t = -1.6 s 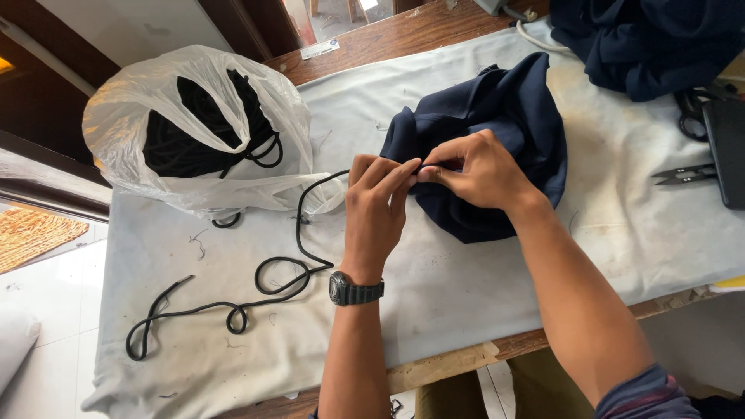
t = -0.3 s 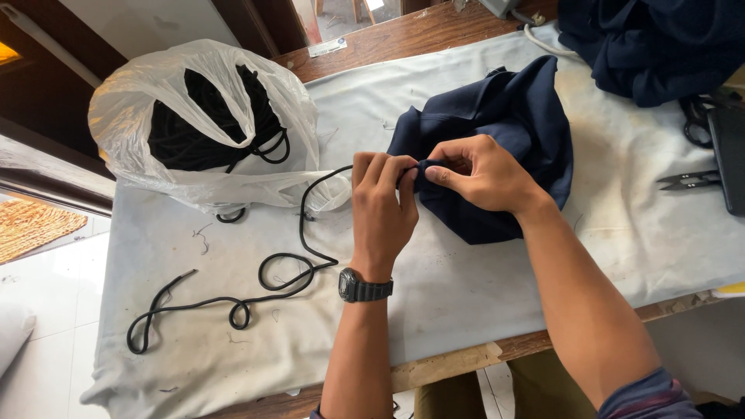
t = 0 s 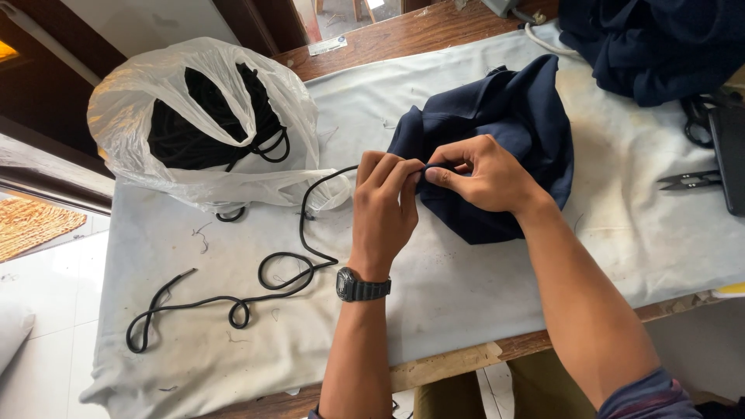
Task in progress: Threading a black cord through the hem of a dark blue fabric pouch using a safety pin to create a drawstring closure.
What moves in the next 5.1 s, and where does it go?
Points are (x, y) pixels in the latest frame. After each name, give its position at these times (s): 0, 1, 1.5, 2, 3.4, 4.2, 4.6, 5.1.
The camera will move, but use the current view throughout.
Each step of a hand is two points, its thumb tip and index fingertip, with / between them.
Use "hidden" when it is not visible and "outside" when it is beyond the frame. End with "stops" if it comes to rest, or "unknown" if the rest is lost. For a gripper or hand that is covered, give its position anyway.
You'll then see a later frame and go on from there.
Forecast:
left hand: (414, 169)/(424, 170) (426, 170)/(417, 162) (417, 168)/(419, 165) (413, 167)/(415, 168) (422, 179)/(418, 185) stops

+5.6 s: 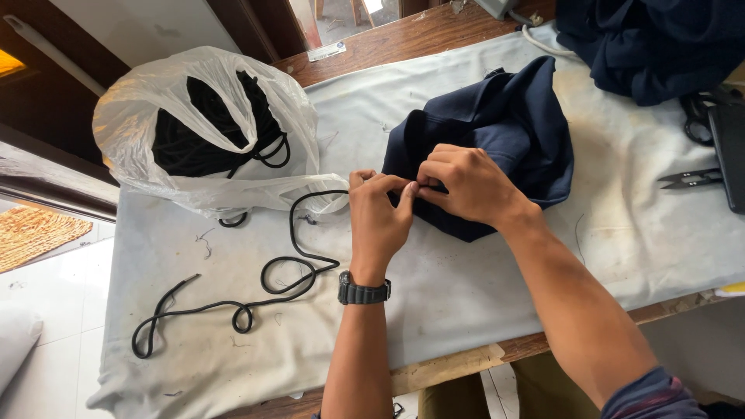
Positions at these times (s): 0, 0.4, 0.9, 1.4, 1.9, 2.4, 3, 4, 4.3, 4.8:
dark blue fabric pouch: (489, 135) (483, 129) (487, 133) (483, 132) (486, 133) (465, 122) (473, 127) stops
left hand: (414, 184)/(415, 190) (402, 179)/(409, 182) (410, 178)/(411, 183) (394, 172)/(398, 176) (406, 173)/(415, 173) (365, 158)/(369, 157) (407, 172)/(406, 175) (414, 178)/(413, 180) stops
right hand: (418, 189)/(431, 186) (424, 180)/(426, 180) (413, 183)/(418, 181) (412, 178)/(417, 177) (413, 176)/(417, 182) (431, 159)/(437, 173) (419, 173)/(422, 181) (422, 185)/(423, 191) (420, 191)/(422, 195) (415, 184)/(420, 186)

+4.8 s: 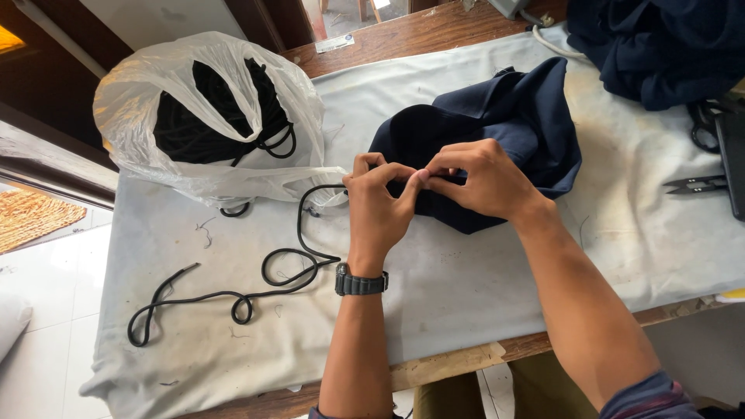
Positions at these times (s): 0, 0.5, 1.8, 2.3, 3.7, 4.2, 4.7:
left hand: (426, 173)/(420, 179) (422, 169)/(421, 175) (424, 175)/(420, 185) (409, 169)/(413, 173) (420, 180)/(420, 181) (416, 174)/(420, 174) (420, 169)/(412, 173)
right hand: (422, 179)/(427, 182) (428, 178)/(430, 181) (420, 183)/(428, 180) (429, 176)/(432, 176) (423, 184)/(428, 181) (426, 177)/(430, 179) (431, 167)/(436, 174)

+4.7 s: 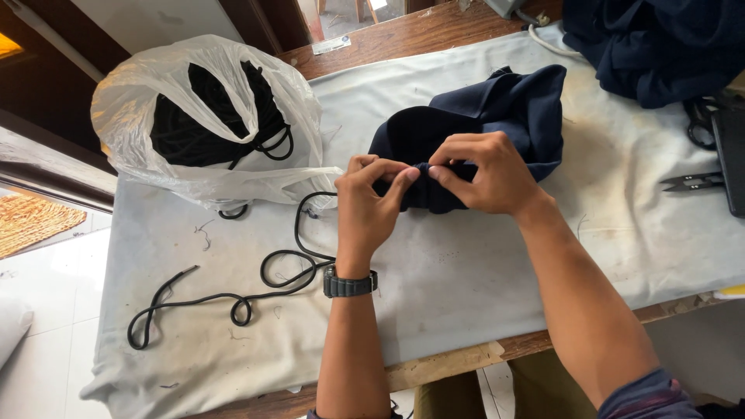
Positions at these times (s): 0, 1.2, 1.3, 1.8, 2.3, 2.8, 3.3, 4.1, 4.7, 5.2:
dark blue fabric pouch: (473, 123) (458, 123) (460, 122) (460, 124) (460, 125) (461, 125) (463, 121) (457, 126) stops
left hand: (417, 169)/(409, 173) (413, 165)/(412, 165) (411, 164)/(412, 166) (413, 171)/(410, 174) (417, 171)/(417, 172) (417, 170)/(418, 173) (401, 167)/(399, 169) (425, 173)/(418, 172) stops

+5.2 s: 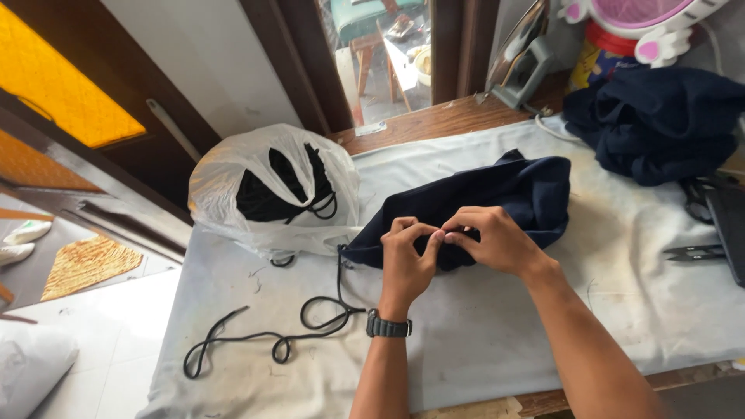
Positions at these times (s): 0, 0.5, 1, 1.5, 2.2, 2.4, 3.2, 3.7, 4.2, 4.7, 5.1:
left hand: (441, 234)/(441, 233) (439, 228)/(441, 228) (441, 231)/(441, 229) (443, 230)/(443, 230) (438, 227)/(439, 230) (444, 231)/(444, 234) (433, 225)/(438, 228) (443, 233)/(446, 237) (421, 219)/(417, 221) (440, 229)/(439, 229) (438, 226)/(437, 229)
right hand: (445, 237)/(443, 236) (447, 235)/(450, 239) (448, 236)/(452, 241) (447, 235)/(454, 243) (451, 229)/(454, 236) (448, 233)/(452, 239) (454, 225)/(454, 229) (446, 234)/(449, 239) (464, 214)/(468, 223) (448, 228)/(451, 232) (452, 227)/(452, 231)

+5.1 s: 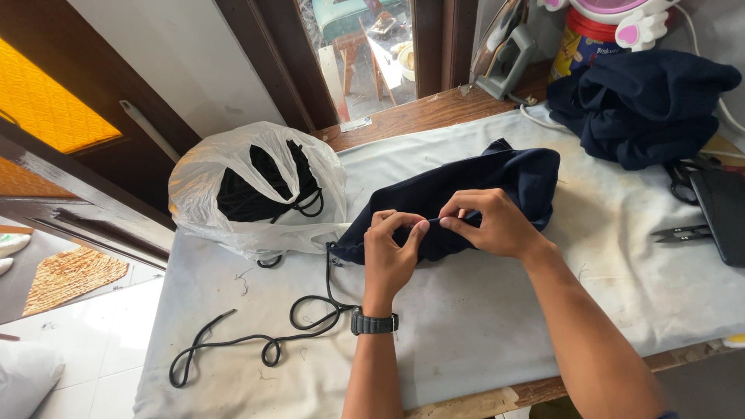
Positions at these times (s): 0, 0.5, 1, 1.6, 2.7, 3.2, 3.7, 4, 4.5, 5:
dark blue fabric pouch: (454, 185) (453, 186) (454, 187) (451, 201) (482, 190) (481, 193) (482, 186) (480, 183) (467, 186) (459, 191)
black drawstring cord: (338, 311) (337, 310) (336, 310) (334, 312) (342, 274) (325, 289) (332, 289) (334, 287) (333, 278) (330, 276)
left hand: (426, 220)/(425, 222) (427, 221)/(429, 223) (428, 223)/(428, 225) (363, 204)/(370, 224) (423, 220)/(436, 211) (418, 218)/(420, 215) (433, 220)/(435, 219) (440, 218)/(438, 220) stops
right hand: (441, 220)/(441, 224) (437, 227)/(437, 231) (432, 229)/(438, 234) (475, 184)/(472, 193) (427, 216)/(426, 222) (424, 216)/(423, 222) (435, 221)/(434, 225) (445, 210)/(448, 224) (451, 222)/(448, 223) (452, 219)/(448, 225)

